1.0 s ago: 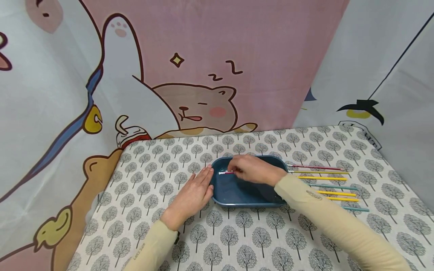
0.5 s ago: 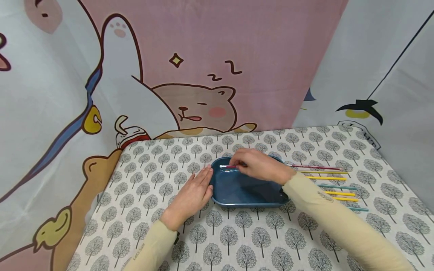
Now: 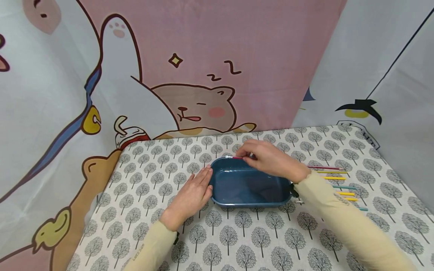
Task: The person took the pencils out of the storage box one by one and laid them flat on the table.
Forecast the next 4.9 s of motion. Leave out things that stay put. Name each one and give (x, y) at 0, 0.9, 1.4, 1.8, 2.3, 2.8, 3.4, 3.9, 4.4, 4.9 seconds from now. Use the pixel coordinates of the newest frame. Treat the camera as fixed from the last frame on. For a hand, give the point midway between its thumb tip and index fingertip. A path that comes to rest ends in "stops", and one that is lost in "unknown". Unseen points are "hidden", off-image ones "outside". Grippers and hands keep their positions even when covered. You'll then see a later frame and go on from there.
thin red paintbrush with white tip: (237, 157) (258, 148) (270, 146) (281, 148) (290, 150) (293, 154) (295, 159) stops
right hand: (244, 159) (265, 149) (277, 148) (288, 149) (298, 152) (300, 155) (301, 159) stops

